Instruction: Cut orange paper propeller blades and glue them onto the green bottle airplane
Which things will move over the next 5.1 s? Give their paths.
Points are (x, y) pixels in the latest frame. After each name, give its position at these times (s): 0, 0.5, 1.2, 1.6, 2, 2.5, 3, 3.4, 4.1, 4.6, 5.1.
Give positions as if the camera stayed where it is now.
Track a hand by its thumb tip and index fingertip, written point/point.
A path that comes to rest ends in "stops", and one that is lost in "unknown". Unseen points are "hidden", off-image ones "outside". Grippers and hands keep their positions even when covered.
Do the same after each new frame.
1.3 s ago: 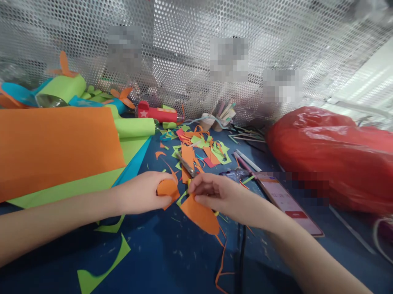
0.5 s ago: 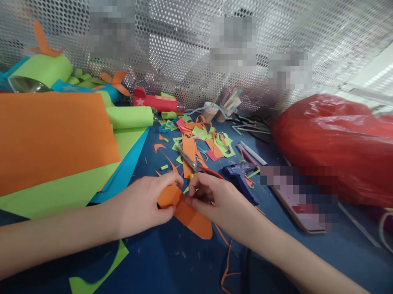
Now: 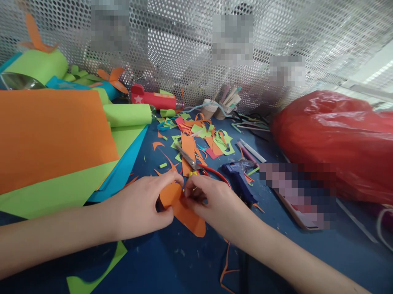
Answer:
folded orange paper blade piece: (171, 195) (171, 196) (171, 196) (171, 189) (172, 192) (169, 180) (169, 180) (166, 176) stops
flat orange paper blade: (191, 218) (191, 219) (190, 219) (189, 219) (192, 231) stops
blue hot glue gun: (240, 179) (240, 179) (240, 179) (240, 179) (240, 179) (241, 179) (246, 152) (205, 170) (210, 173) (215, 170) (231, 185)
left hand: (167, 205)/(184, 186) (173, 206)/(186, 186) (173, 206)/(185, 184) (170, 198)/(181, 179) (174, 200)/(181, 181) (173, 178)/(173, 169) (171, 178)/(173, 169) (169, 173)/(172, 167) (169, 175)/(173, 168) (170, 175)/(173, 170) (165, 176)/(174, 173)
right hand: (190, 199)/(188, 198) (188, 202)/(188, 200) (195, 201)/(193, 203) (196, 202)/(194, 204) (196, 209)/(198, 211) (236, 177)/(249, 180) (246, 150)/(230, 156) (224, 169)/(223, 159) (202, 188)/(214, 179) (219, 177)/(223, 174) (212, 192)/(220, 210)

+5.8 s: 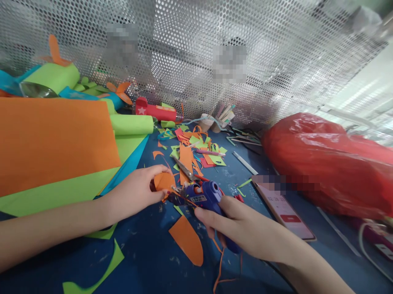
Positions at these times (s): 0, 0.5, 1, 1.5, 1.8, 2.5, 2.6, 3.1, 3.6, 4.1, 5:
folded orange paper blade piece: (164, 182) (164, 182) (164, 182) (165, 184) (165, 185) (164, 182) (165, 182) (165, 184) (166, 184) (166, 187) (162, 192)
flat orange paper blade: (187, 240) (187, 240) (187, 240) (187, 240) (187, 240) (187, 240) (187, 240) (187, 240) (187, 240) (187, 240) (173, 228)
blue hot glue gun: (209, 201) (208, 202) (211, 199) (213, 194) (213, 192) (209, 199) (208, 201) (213, 194) (233, 173) (226, 189) (227, 190)
left hand: (166, 190)/(172, 177) (165, 190)/(171, 175) (166, 190)/(171, 176) (166, 190)/(172, 179) (166, 190)/(172, 180) (166, 190)/(172, 176) (166, 189)/(172, 177) (166, 189)/(172, 178) (166, 189)/(172, 176) (164, 188)/(173, 176) (163, 196)/(164, 193)
right hand: (193, 208)/(209, 229) (194, 210)/(215, 230) (194, 206)/(213, 228) (199, 199)/(219, 221) (200, 196)/(218, 219) (194, 207)/(214, 228) (193, 209)/(214, 231) (198, 198)/(220, 221) (217, 180)/(228, 188) (221, 187)/(227, 185) (183, 219)/(174, 220)

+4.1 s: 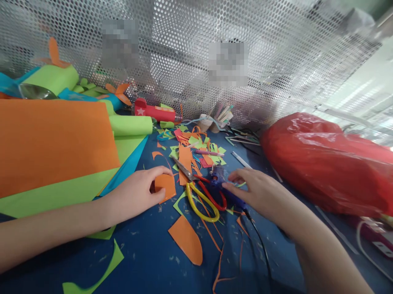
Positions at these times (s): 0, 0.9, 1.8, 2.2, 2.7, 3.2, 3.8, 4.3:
folded orange paper blade piece: (165, 187) (161, 192) (155, 197) stops
flat orange paper blade: (186, 240) (172, 227) (165, 230) (162, 228) stops
left hand: (163, 188)/(172, 176) (162, 196)/(163, 193) (151, 204)/(158, 197) (149, 206)/(157, 201) (150, 210)/(160, 200) (150, 210)/(162, 199) (150, 211)/(160, 204) (168, 192)/(164, 192)
right hand: (219, 186)/(225, 185) (182, 218)/(173, 219) (177, 226)/(164, 225) (173, 224)/(161, 224) (170, 226)/(160, 224) (170, 226)/(158, 223) (167, 225)/(157, 222) (170, 227)/(155, 222)

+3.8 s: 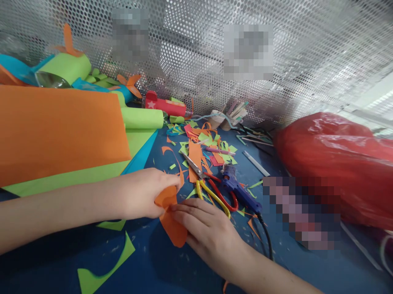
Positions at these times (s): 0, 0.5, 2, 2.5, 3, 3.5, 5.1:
folded orange paper blade piece: (167, 197) (167, 195) (197, 172) (200, 172) (193, 176) (190, 178) (226, 165)
flat orange paper blade: (174, 228) (175, 225) (193, 203) (188, 203) (187, 212) (186, 213) (211, 199)
green paper-wrapped bottle airplane: (138, 118) (138, 118) (138, 118) (138, 118) (136, 114) (132, 117) (143, 171)
large orange paper sheet: (61, 133) (61, 133) (61, 133) (61, 133) (61, 133) (33, 136) (36, 140)
left hand: (162, 207)/(171, 200) (181, 189)/(174, 189) (189, 182)/(192, 183) (188, 186)/(194, 186) (140, 114)/(139, 121) (126, 117)/(125, 105) (153, 188)/(156, 164)
right hand: (179, 223)/(168, 219) (181, 225)/(167, 218) (209, 191)/(211, 182) (202, 192)/(200, 191) (198, 194)/(194, 197) (197, 197)/(193, 200) (231, 180)/(225, 170)

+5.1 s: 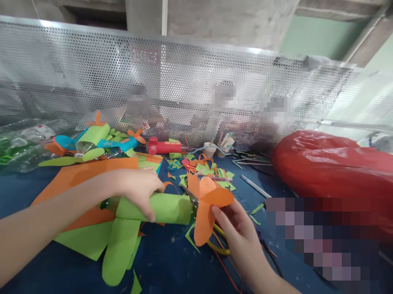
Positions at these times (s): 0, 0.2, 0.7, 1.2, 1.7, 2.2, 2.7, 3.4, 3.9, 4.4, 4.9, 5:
folded orange paper blade piece: (213, 193) (193, 206) (164, 251) stops
flat orange paper blade: (203, 226) (187, 240) (169, 278) stops
blue hot glue gun: (253, 230) (253, 230) (253, 230) (253, 230) (253, 230) (231, 212) (231, 200) (221, 211) (212, 214) (215, 208) (219, 206) (221, 205)
green paper-wrapped bottle airplane: (147, 207) (146, 211) (150, 206) (150, 206) (150, 206) (151, 205) (158, 200) stops
left hand: (154, 221)/(157, 200) (162, 228)/(171, 193) (168, 222)/(175, 196) (169, 224)/(177, 198) (170, 222)/(176, 195) (167, 226)/(172, 191) (176, 214)/(175, 188) (172, 213)/(173, 191) stops
right hand: (213, 205)/(210, 198) (197, 223)/(197, 224) (203, 250)/(187, 238) (204, 225)/(196, 213) (205, 219)/(198, 208) (237, 220)/(238, 216) (218, 206)/(212, 199) (207, 211)/(210, 229) (198, 216)/(206, 244) (203, 208)/(216, 237) (206, 207)/(219, 235) (206, 206)/(219, 235)

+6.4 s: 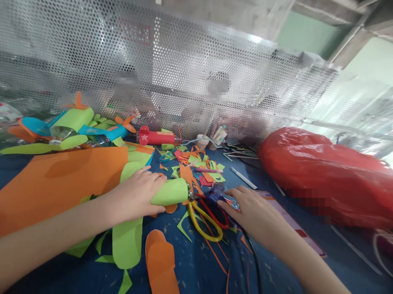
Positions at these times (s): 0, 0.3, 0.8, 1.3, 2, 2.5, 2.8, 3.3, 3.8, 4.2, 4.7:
folded orange paper blade piece: (156, 242) (156, 242) (222, 180) (185, 181) (183, 181) (184, 180) (184, 182) (185, 181) (185, 181) (184, 182) (185, 178)
flat orange paper blade: (163, 273) (163, 273) (204, 205) (180, 207) (182, 211) (183, 211) (183, 213) (183, 212) (183, 212) (184, 213) (184, 209)
green paper-wrapped bottle airplane: (150, 194) (150, 194) (149, 200) (147, 201) (146, 201) (145, 202) (139, 202) (139, 202) (139, 202) (139, 202) (140, 199)
left hand: (164, 206)/(168, 183) (163, 207)/(167, 182) (164, 215)/(168, 185) (163, 216)/(165, 191) (163, 216)/(167, 187) (174, 202)/(170, 171) (174, 190)/(173, 193) (162, 167)/(161, 167) (173, 193)/(173, 185) (171, 197)/(173, 197) (157, 214)/(164, 179)

